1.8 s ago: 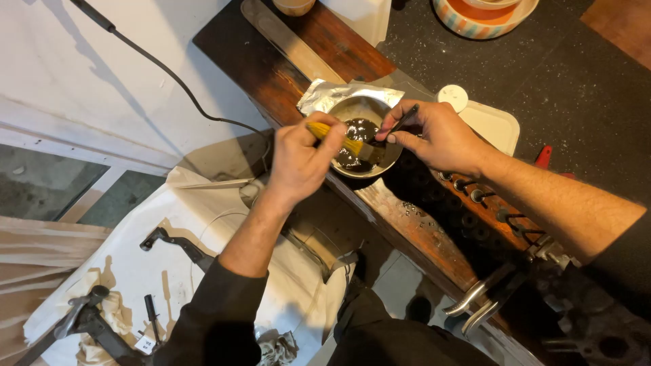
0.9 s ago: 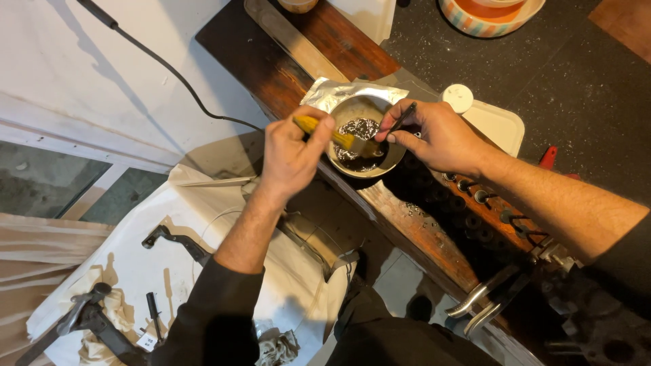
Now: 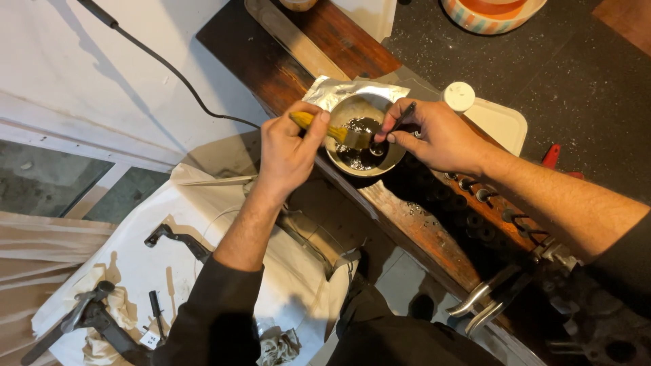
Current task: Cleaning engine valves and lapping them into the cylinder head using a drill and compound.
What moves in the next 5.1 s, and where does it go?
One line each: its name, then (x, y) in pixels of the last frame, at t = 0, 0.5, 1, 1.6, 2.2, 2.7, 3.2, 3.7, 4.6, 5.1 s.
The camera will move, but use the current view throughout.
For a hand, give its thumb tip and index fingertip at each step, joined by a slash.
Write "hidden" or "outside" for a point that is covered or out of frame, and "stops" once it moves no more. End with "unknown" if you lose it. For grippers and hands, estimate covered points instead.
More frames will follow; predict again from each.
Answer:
yellow-handled paintbrush: (332, 130) (338, 134) (337, 129) (331, 130) (321, 142) (322, 144) stops
dark engine valve: (395, 126) (395, 129) (398, 124) (396, 117) (408, 90) (398, 99) (393, 102) (394, 106) (396, 109) (446, 112)
left hand: (324, 116)/(328, 122) (334, 120)/(335, 126) (341, 123)/(341, 124) (326, 122)/(329, 124) (315, 143)/(313, 137) (318, 145)/(315, 139) (320, 149)/(314, 140) (324, 147)/(316, 137) stops
right hand: (388, 139)/(386, 130) (388, 145)/(392, 141) (392, 139)/(397, 130) (391, 134)/(391, 122) (407, 122)/(400, 107) (393, 131)/(387, 114) (386, 136)/(384, 118) (385, 139)/(390, 122) (381, 141)/(392, 125) (428, 128)/(428, 116)

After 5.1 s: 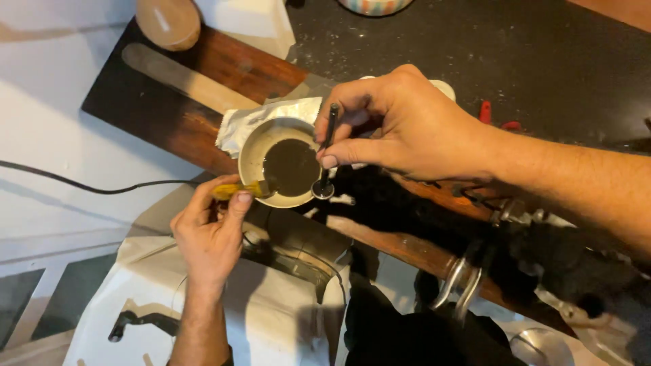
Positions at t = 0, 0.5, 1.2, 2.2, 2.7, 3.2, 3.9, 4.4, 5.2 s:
yellow-handled paintbrush: (242, 190) (265, 181) (265, 181) (265, 181) (265, 181) (265, 181) (265, 181) hidden hidden
dark engine valve: (329, 149) (528, 159) (468, 162) (471, 167) (469, 167) (468, 166) (468, 166) hidden hidden
dark engine valve: hidden hidden hidden hidden hidden (483, 174) (619, 92) outside outside
left hand: (246, 194)/(237, 180) (196, 219)/(150, 205) (219, 290)/(197, 275) (239, 270)/(227, 262) (247, 268)/(233, 261) (246, 270)/(236, 263) (259, 277)/(249, 257) (447, 296)/(441, 285) outside
right hand: (329, 158)/(324, 145) (529, 169)/(521, 157) (479, 163)/(468, 154) (478, 170)/(468, 162) (475, 171)/(464, 162) (490, 184)/(493, 163) outside/(645, 85) outside outside

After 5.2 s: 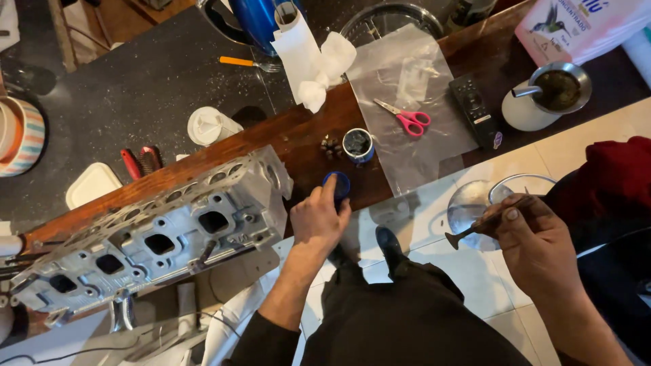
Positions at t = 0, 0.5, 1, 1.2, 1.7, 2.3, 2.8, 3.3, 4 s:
dark engine valve: (486, 221) (471, 236) (447, 230) (435, 216) (414, 204) (411, 201) stops
left hand: (344, 203)/(332, 178) (346, 204)/(339, 186) (345, 204)/(341, 190) (357, 217)/(353, 202) (376, 299)/(368, 226) (375, 298)/(365, 227) (378, 294)/(368, 231) (372, 276)/(369, 231) (361, 258)/(367, 226)
right hand: (511, 212)/(506, 204) (493, 226)/(490, 220) (465, 220)/(463, 212) (456, 204)/(455, 200) (429, 198)/(435, 185) (427, 194)/(432, 181) (425, 191)/(432, 182) (424, 190)/(431, 181) (419, 182)/(425, 184)

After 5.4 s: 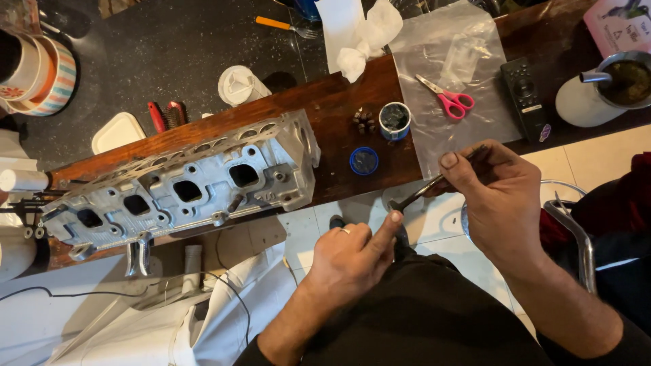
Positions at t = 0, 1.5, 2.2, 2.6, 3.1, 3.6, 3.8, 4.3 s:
dark engine valve: (437, 180) hidden outside outside outside outside outside outside
left hand: (385, 240)/(397, 210) outside outside outside outside/(65, 355) outside/(51, 348) (80, 365)/(83, 341) outside
right hand: (447, 162)/(451, 168) outside outside outside (0, 253)/(0, 251) outside/(1, 246) outside/(1, 251) outside

